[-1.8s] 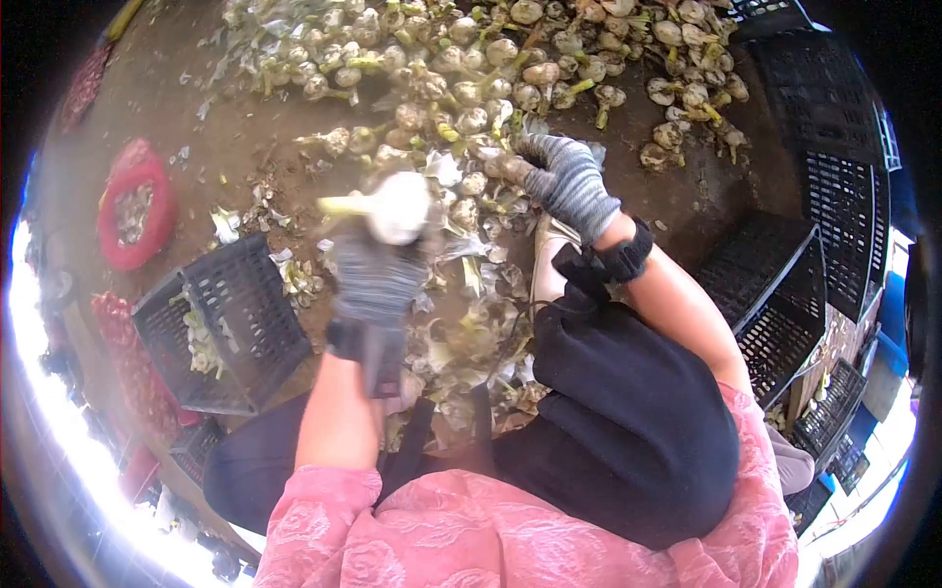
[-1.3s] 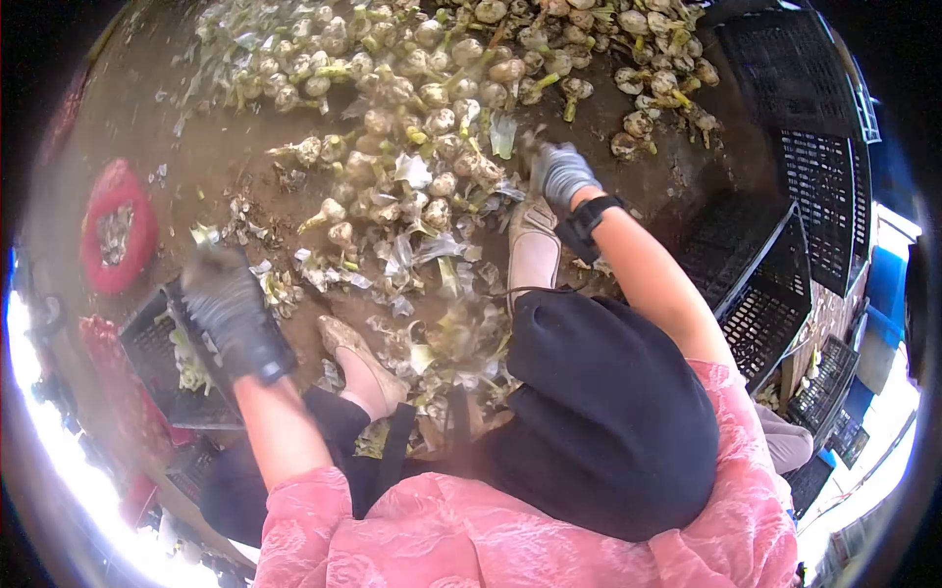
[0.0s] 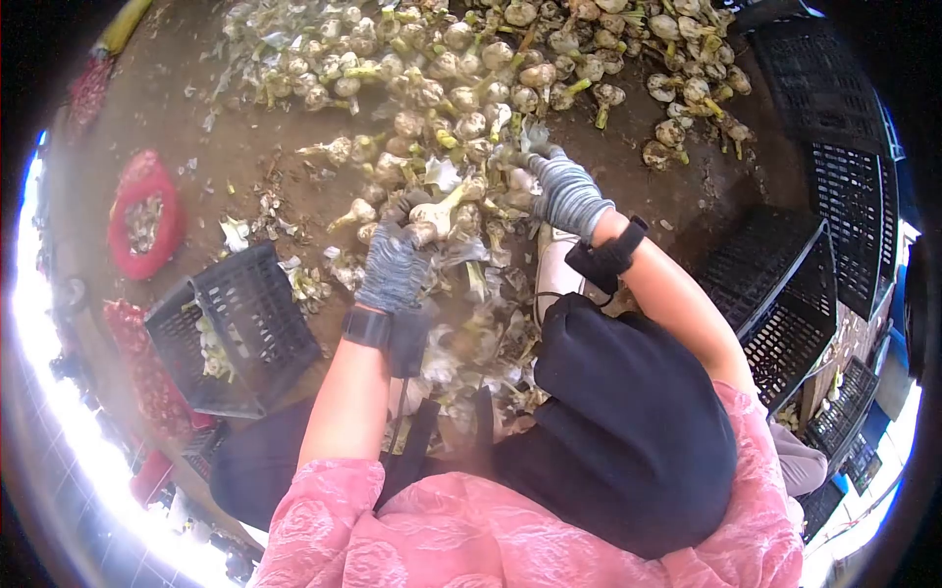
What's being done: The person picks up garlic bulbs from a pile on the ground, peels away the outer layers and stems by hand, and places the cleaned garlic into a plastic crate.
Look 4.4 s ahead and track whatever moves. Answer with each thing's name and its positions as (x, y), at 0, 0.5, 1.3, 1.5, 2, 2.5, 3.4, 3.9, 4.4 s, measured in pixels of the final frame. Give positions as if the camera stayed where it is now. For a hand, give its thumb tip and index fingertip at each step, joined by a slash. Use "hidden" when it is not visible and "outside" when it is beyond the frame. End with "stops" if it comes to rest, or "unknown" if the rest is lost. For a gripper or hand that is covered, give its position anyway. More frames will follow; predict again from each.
garlic bulb with thick green stem: (434, 219) (451, 210) (444, 224) (443, 225) (413, 196) (425, 196) stops
left hand: (433, 223)/(435, 203) (473, 232)/(435, 193) (487, 257)/(433, 208) (476, 253)/(437, 211) (425, 224)/(398, 174) (434, 216)/(416, 172) (448, 223)/(409, 190) (446, 222)/(404, 187) (421, 221)/(405, 182)
right hand: (505, 183)/(512, 167) (470, 201)/(463, 190) (478, 223)/(457, 179) (474, 225)/(455, 185) (474, 209)/(461, 182) (463, 205)/(457, 177) (460, 214)/(461, 190) (450, 218)/(455, 194) (457, 216)/(454, 197)

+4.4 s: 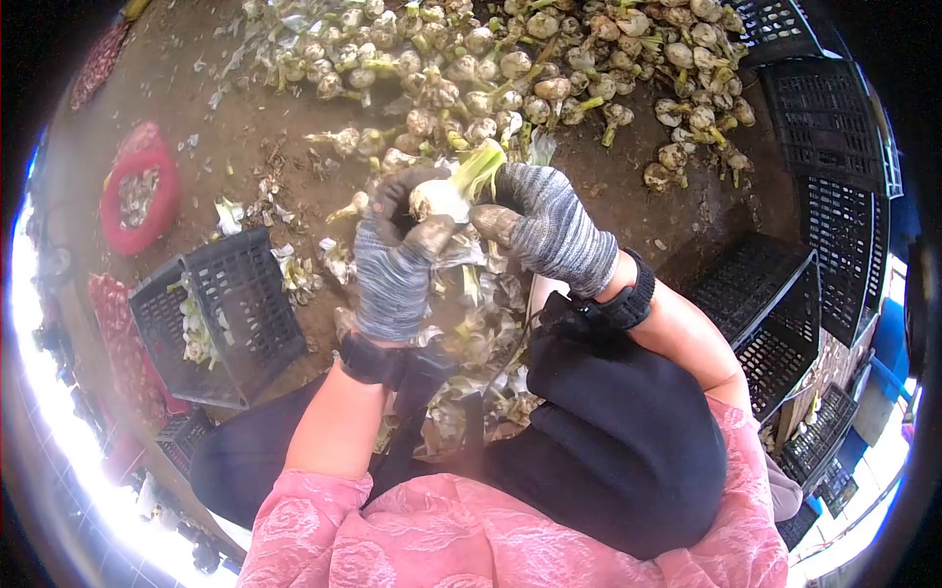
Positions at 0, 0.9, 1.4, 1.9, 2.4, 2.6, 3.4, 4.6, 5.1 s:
garlic bulb with thick green stem: (445, 198) (447, 199) (431, 205) (437, 206) (443, 210) (457, 236) (296, 216) hidden hidden
garlic bulb with yellow-brown stem: (358, 203) (358, 203) (358, 203) (358, 203) (358, 203) (358, 203) hidden (451, 214) (466, 210)
left hand: (443, 217)/(428, 177) (427, 202)/(429, 171) (431, 218)/(435, 194) (443, 227)/(430, 173) (454, 238)/(437, 182) (449, 253)/(460, 193) (259, 205)/(289, 172) (454, 235)/(441, 162) (490, 235)/(461, 182)
right hand: (476, 217)/(473, 197) (487, 215)/(477, 190) (496, 233)/(473, 206) (490, 251)/(479, 212) (489, 217)/(490, 200) (503, 180)/(504, 170) (476, 216)/(482, 202) (461, 225)/(452, 194) (472, 215)/(479, 187)

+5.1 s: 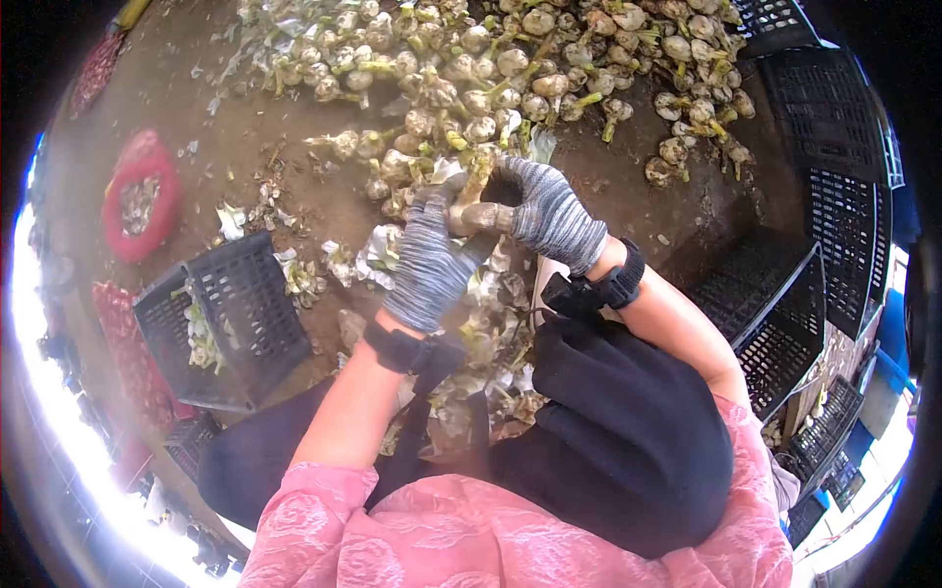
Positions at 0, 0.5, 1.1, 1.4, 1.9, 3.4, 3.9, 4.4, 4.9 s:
garlic bulb with yellow-brown stem: (465, 210) (468, 217) (461, 222) (460, 229) (456, 229) (432, 204) (448, 240) stops
left hand: (491, 235)/(460, 182) (491, 237)/(458, 190) (493, 246)/(457, 194) (500, 258)/(462, 195) (492, 253)/(453, 193) (425, 206)/(425, 178) (393, 232)/(463, 213) (448, 241)/(451, 209) (472, 257)/(455, 203)
right hand: (471, 216)/(478, 187) (471, 222)/(469, 203) (472, 236)/(467, 204) (482, 233)/(486, 213) (480, 228)/(476, 204) (491, 209)/(476, 203) (546, 147)/(524, 149) (535, 174)/(524, 132) (486, 221)/(482, 197)

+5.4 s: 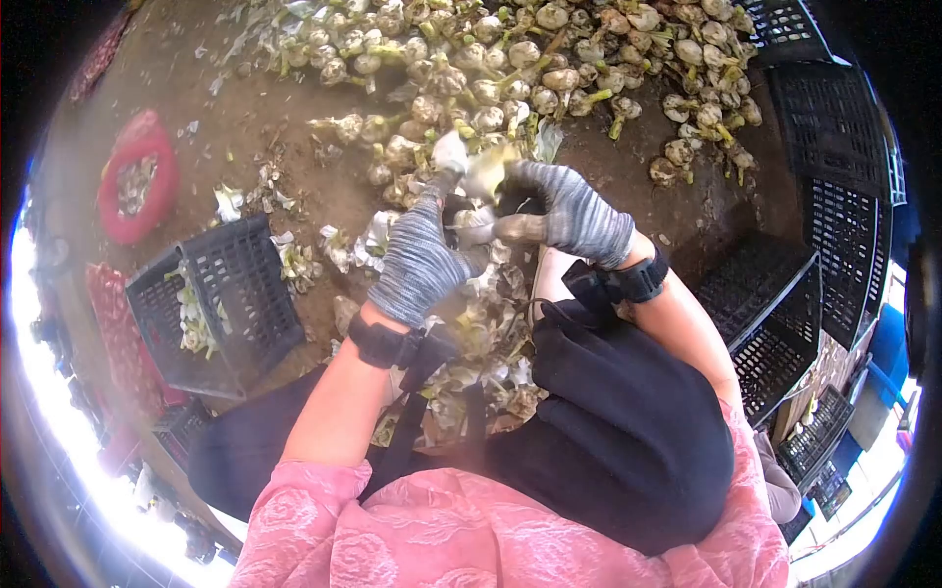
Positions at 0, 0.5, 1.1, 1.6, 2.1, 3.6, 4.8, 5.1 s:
garlic bulb with long pale stem: hidden hidden hidden hidden hidden (484, 202) (470, 190) (455, 190)
left hand: (488, 258)/(455, 176) (496, 256)/(469, 177) (483, 244)/(460, 176) (473, 232)/(443, 166) (250, 220)/(263, 215) (510, 228)/(468, 183) (472, 203)/(470, 173) (449, 195)/(447, 173)
right hand: (499, 223)/(493, 182) (503, 199)/(498, 189) (493, 218)/(493, 191) (517, 181)/(518, 173) (513, 193)/(510, 185) (498, 199)/(485, 188) (510, 200)/(495, 174) (518, 201)/(498, 190)

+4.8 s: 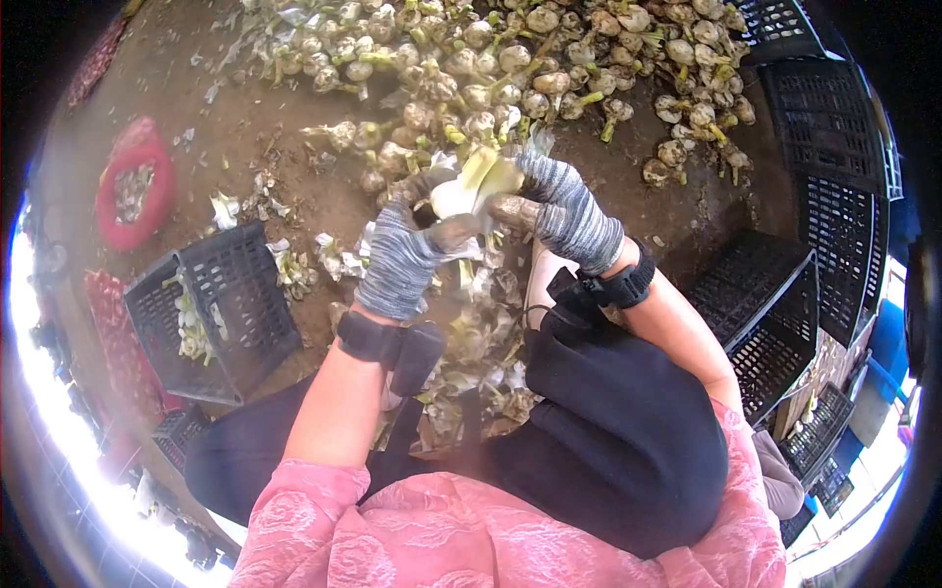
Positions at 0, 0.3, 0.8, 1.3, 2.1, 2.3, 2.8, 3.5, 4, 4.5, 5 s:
garlic bulb with long pale stem: (458, 197) (442, 197) (435, 224) (436, 224) (434, 219) (404, 216) hidden hidden hidden hidden hidden
left hand: (460, 210)/(458, 179) (437, 203)/(436, 180) (436, 250)/(448, 187) (413, 231)/(428, 183) (411, 244)/(417, 187) (377, 240)/(382, 184) (249, 231)/(253, 221) (384, 208)/(381, 198) (407, 179)/(396, 163) (481, 217)/(460, 171) (510, 266)/(463, 175)
right hand: (496, 207)/(482, 181) (504, 208)/(485, 197) (550, 161)/(508, 151) (572, 134)/(535, 131) (472, 202)/(467, 215) (470, 199)/(467, 197) (458, 284)/(464, 271) (469, 255)/(481, 233) (483, 224)/(482, 207) (472, 212)/(483, 192) (481, 242)/(475, 205)

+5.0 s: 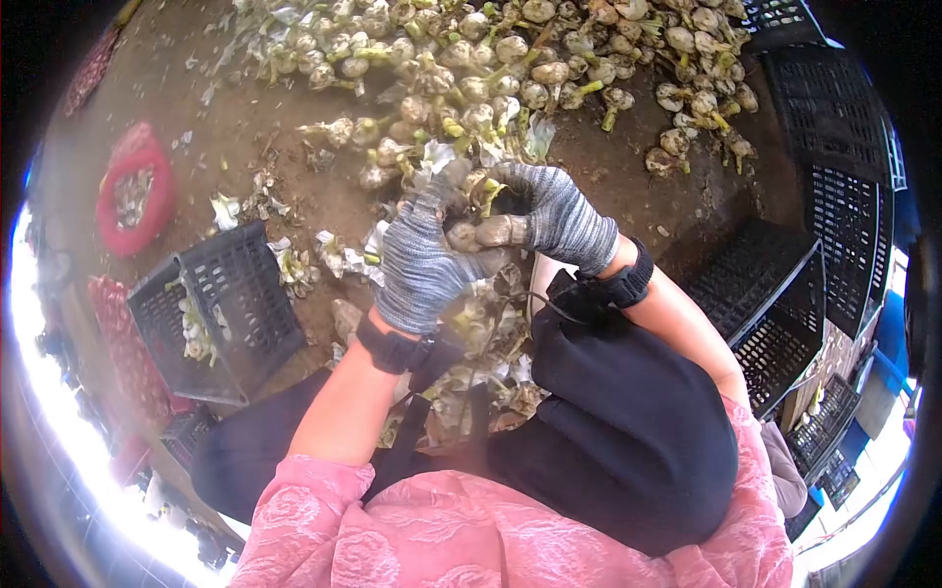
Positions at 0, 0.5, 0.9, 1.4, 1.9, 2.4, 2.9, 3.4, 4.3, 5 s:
small garlic bulb with green stem: (467, 232) (460, 224) (455, 224) (461, 209) (444, 187) (439, 196) (450, 206) (448, 216) (452, 210) (438, 221)
left hand: (511, 260)/(460, 168) (502, 251)/(446, 167) (493, 243)/(449, 168) (430, 206)/(445, 183) (433, 193)/(436, 174) (453, 221)/(433, 174) (477, 223)/(436, 186) (462, 237)/(448, 179) (468, 228)/(449, 179) (419, 196)/(448, 177)
right hand: (479, 236)/(473, 198) (490, 219)/(480, 194) (484, 221)/(481, 206) (510, 207)/(500, 209) (500, 205)/(487, 195) (504, 230)/(496, 198) (490, 207)/(496, 195) (514, 182)/(509, 165) (490, 203)/(490, 189) (464, 241)/(472, 200)

